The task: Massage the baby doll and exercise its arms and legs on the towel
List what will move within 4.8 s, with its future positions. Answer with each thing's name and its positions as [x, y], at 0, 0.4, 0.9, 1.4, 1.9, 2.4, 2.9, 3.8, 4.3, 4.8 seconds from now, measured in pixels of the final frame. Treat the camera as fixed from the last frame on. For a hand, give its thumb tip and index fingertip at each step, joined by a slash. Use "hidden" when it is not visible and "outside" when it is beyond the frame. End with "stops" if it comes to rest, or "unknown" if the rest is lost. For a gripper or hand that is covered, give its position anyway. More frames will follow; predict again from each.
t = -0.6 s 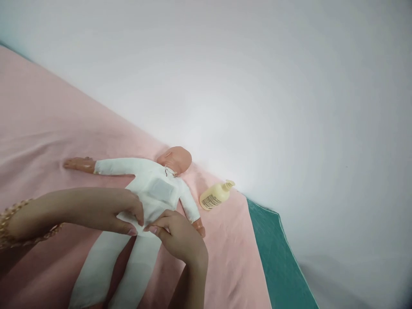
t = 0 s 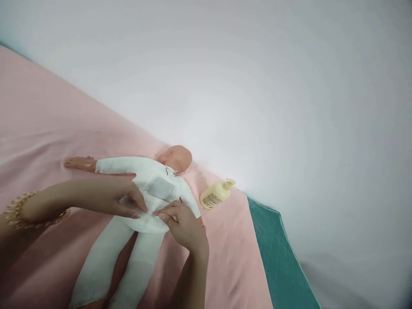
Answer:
right hand: [162, 213]/[150, 216] [163, 208]/[150, 211] [163, 203]/[152, 206] [169, 196]/[159, 200] [173, 184]/[168, 181] [172, 183]/[168, 180] [169, 182]/[167, 177] [158, 216]/[149, 224] [156, 212]/[150, 221] [161, 204]/[152, 209]

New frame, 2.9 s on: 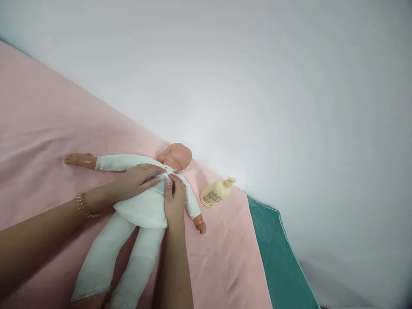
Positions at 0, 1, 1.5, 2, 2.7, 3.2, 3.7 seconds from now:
right hand: [170, 180]/[168, 175] [158, 213]/[149, 220] [157, 208]/[150, 217] [161, 200]/[152, 206] [171, 192]/[161, 196] [174, 185]/[165, 188] [168, 183]/[164, 180]

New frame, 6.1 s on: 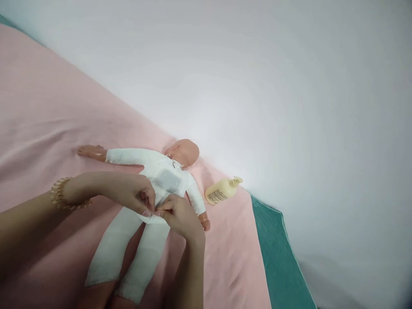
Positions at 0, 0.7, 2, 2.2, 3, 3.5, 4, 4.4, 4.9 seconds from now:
left hand: [150, 213]/[153, 216] [158, 193]/[153, 200] [167, 174]/[164, 180] [169, 173]/[171, 173] [167, 177]/[172, 171] [167, 177]/[171, 173] [167, 177]/[172, 173] [168, 175]/[172, 172] [151, 221]/[154, 219]
right hand: [158, 212]/[150, 219] [165, 201]/[155, 204] [176, 183]/[173, 185] [174, 180]/[174, 173] [170, 180]/[175, 171] [169, 180]/[174, 171] [171, 180]/[175, 169] [181, 187]/[182, 175] [161, 213]/[151, 221]

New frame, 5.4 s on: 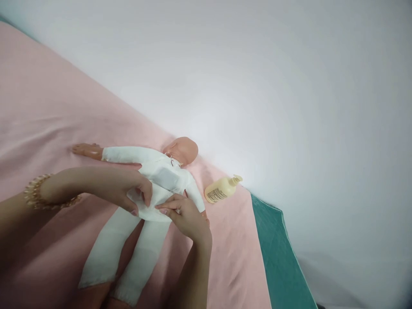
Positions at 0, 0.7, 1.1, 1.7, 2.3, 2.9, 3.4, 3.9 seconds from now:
left hand: [138, 210]/[147, 206] [147, 196]/[153, 198] [149, 198]/[151, 199] [157, 185]/[157, 191] [166, 177]/[171, 171] [165, 177]/[171, 169] stops
right hand: [162, 208]/[151, 210] [169, 199]/[161, 198] [166, 198]/[157, 200] [170, 192]/[163, 194] [174, 178]/[172, 173] [174, 178]/[175, 169] stops

